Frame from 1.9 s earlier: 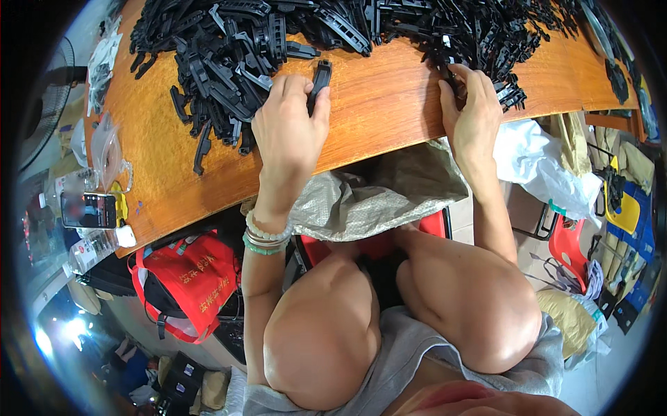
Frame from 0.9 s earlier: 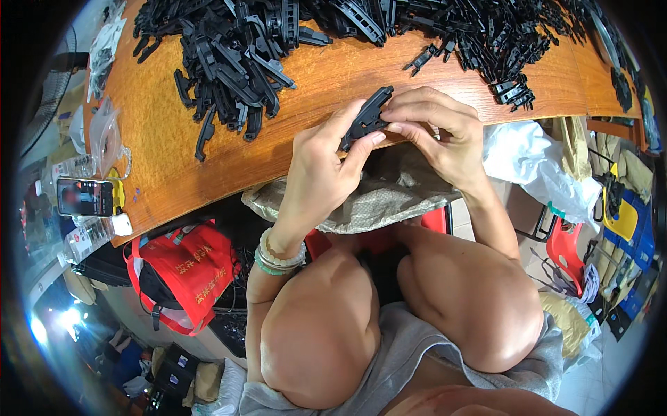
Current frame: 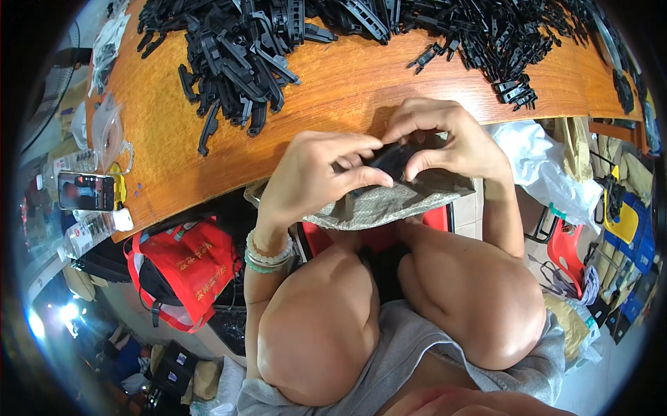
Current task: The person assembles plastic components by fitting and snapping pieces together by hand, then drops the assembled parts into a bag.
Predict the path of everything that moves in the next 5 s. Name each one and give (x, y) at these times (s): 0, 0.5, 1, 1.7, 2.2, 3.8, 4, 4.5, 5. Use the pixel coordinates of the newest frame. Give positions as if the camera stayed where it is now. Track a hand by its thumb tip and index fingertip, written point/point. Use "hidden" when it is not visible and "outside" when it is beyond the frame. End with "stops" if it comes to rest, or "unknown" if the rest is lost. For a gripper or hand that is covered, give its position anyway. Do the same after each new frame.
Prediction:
pile of black plastic housings: (235, 50) (235, 50) (243, 28) outside outside (263, 11) outside outside outside
pile of black plastic levers: (495, 36) (495, 36) (495, 36) (495, 36) (495, 36) (477, 22) (480, 24) (487, 21) (444, 18)
left hand: (378, 163)/(376, 137) (214, 80)/(211, 72) (222, 50)/(201, 47) (203, 57)/(188, 55) (205, 54)/(190, 54) (284, 52)/(234, 40) (305, 39)/(290, 10) (484, 148)/(516, 127) (481, 119)/(494, 99)
right hand: (400, 157)/(392, 133) (354, 63)/(345, 48) (341, 58)/(347, 51) (493, 128)/(500, 126) (515, 160)/(511, 164) (458, 46)/(472, 24) (488, 48)/(493, 29) outside outside

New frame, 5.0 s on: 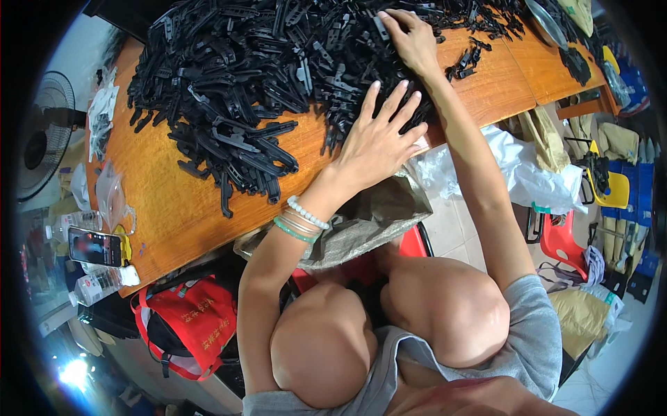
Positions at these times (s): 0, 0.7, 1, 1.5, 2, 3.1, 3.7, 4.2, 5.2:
black plastic clip lever: hidden hidden hidden (394, 84) (310, 227) (331, 204) (337, 202) hidden hidden
pile of black plastic levers: (365, 68) (358, 71) (357, 72) (332, 105) stops
left hand: (415, 148)/(423, 127) (402, 161)/(409, 132) (395, 167)/(400, 134) (346, 285)/(346, 266) (240, 226)/(232, 215) (322, 216)/(314, 189) (325, 215)/(317, 194) (258, 171)/(255, 165) (272, 177)/(275, 162)
right hand: (380, 17)/(386, 11) (470, 65)/(462, 51) (448, 63)/(447, 48) (392, 105)/(399, 81) (315, 232)/(312, 221) (335, 203)/(331, 178) (340, 201)/(331, 186) (350, 124)/(346, 114) (340, 144)/(342, 130)

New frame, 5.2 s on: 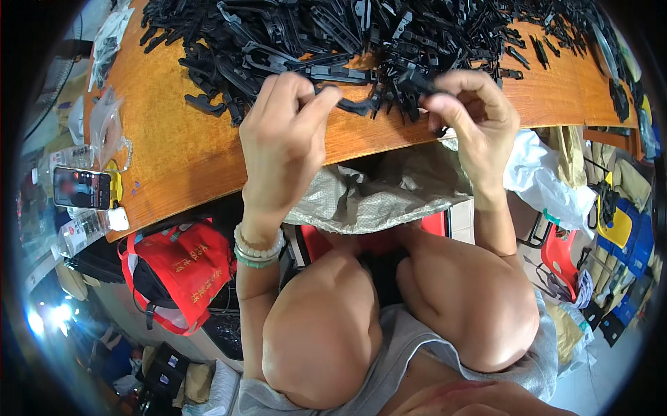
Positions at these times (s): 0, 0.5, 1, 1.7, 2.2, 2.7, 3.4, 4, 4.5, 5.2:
black plastic clip housing: (342, 102) (379, 134) (388, 137) (395, 147) hidden hidden hidden hidden hidden hidden
black plastic clip lever: (422, 85) (389, 159) (397, 154) (407, 154) hidden hidden hidden hidden hidden hidden
black plastic clip housing: (342, 74) (342, 74) (342, 74) (342, 74) (357, 68) (338, 89) (396, 129) (401, 139) hidden hidden
black plastic clip lever: hidden hidden hidden hidden hidden (419, 118) (411, 143) (419, 142) hidden hidden
left hand: (327, 114)/(336, 97) (368, 133)/(376, 120) (392, 163)/(384, 121) (392, 169)/(391, 140) (343, 77)/(349, 62) (351, 90)/(336, 71) (395, 148)/(392, 112) (397, 158)/(396, 127) (280, 115)/(279, 111) (326, 116)/(313, 109)
right hand: (430, 98)/(436, 84) (408, 151)/(395, 141) (407, 158)/(410, 138) (405, 160)/(411, 133) (418, 56)/(421, 39) (429, 122)/(423, 105) (414, 141)/(419, 103) (415, 148)/(416, 123) (421, 64)/(426, 54) (446, 49)/(449, 40)

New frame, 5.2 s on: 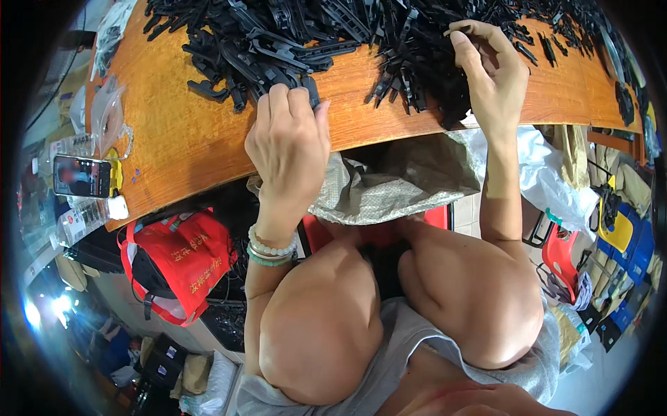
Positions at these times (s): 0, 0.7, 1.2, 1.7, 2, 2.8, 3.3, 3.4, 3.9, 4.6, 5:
black plastic clip housing: (311, 96) (387, 113) (387, 125) (398, 128) hidden hidden hidden hidden hidden hidden hidden
black plastic clip lever: (463, 33) (402, 133) (404, 137) (414, 133) hidden hidden hidden hidden hidden hidden hidden
black plastic clip housing: hidden hidden hidden hidden hidden (358, 66) (389, 92) (394, 95) (401, 109) hidden hidden
black plastic clip lever: hidden hidden hidden hidden hidden (420, 72) (404, 104) (413, 106) (417, 113) hidden hidden
left hand: (326, 105)/(313, 98) (376, 115)/(377, 100) (384, 143)/(384, 110) (389, 146)/(390, 120) (335, 86)/(333, 72) (351, 70)/(365, 55) (395, 119)/(385, 82) (393, 120)/(385, 84) (396, 124)/(396, 95) (329, 29)/(349, 7) (348, 34)/outside
right hand: (449, 39)/(452, 30) (404, 137)/(402, 125) (405, 138)/(412, 94) (405, 139)/(413, 112) (424, 109)/(424, 95) (431, 69)/(426, 45) (413, 107)/(412, 87) (411, 107)/(414, 77) (410, 114)/(413, 90) (533, 59)/(534, 51) (520, 56)/(524, 49)

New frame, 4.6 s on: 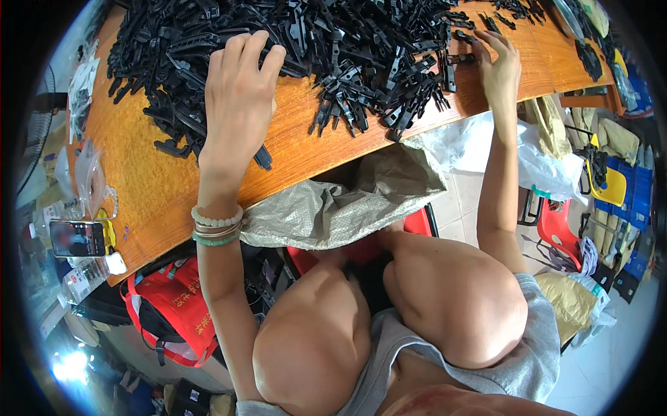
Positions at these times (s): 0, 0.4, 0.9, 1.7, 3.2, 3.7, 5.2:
black plastic clip housing: hidden (266, 64) (343, 119) (354, 141) hidden hidden hidden
black plastic clip lever: (466, 37) (465, 35) (362, 131) (372, 140) hidden hidden hidden
black plastic clip housing: hidden hidden hidden hidden (306, 117) (326, 131) hidden
black plastic clip lever: hidden hidden hidden hidden (388, 123) (336, 151) hidden
left hand: (263, 71)/(275, 45) (271, 78)/(267, 44) (342, 141)/(340, 106) (347, 153)/(347, 124) (281, 131)/(278, 112) (310, 130)/(322, 107) (254, 113)/(251, 99)
right hand: (476, 42)/(476, 33) (458, 44)/(461, 36) (369, 129)/(359, 121) (364, 145)/(367, 120) (400, 122)/(390, 99) (356, 150)/(349, 140) (373, 174)/(370, 160)

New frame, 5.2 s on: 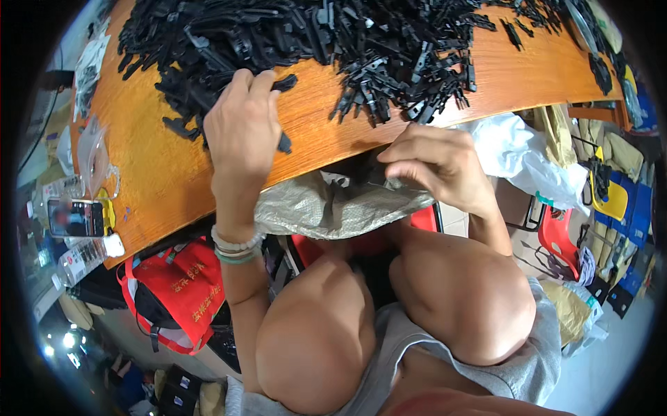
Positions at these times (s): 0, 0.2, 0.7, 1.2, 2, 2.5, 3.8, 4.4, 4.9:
black plastic clip housing: (279, 84) (298, 87) (290, 92) (282, 100) (359, 128) (369, 139) hidden hidden hidden
black plastic clip lever: hidden hidden (485, 74) (460, 83) (377, 140) (385, 143) hidden hidden hidden
black plastic clip housing: hidden hidden hidden hidden (260, 131) (260, 131) (251, 109) (278, 104) (349, 104)
black plastic clip lever: hidden hidden hidden hidden hidden hidden (374, 68) (392, 48) (365, 120)
left hand: (278, 92)/(276, 77) (282, 92)/(280, 85) (295, 88)/(274, 98) (292, 99)/(279, 117) (368, 156)/(357, 114) (362, 156)/(364, 127) (262, 138)/(267, 119) (281, 108)/(269, 101) (331, 114)/(339, 94)
right hand: (398, 165)/(396, 151) (486, 74)/(485, 72) (487, 76)/(490, 80) (453, 93)/(458, 61) (375, 142)/(380, 130) (379, 146)/(380, 116) (389, 72)/(387, 63) (397, 66)/(391, 43) (372, 129)/(365, 117)

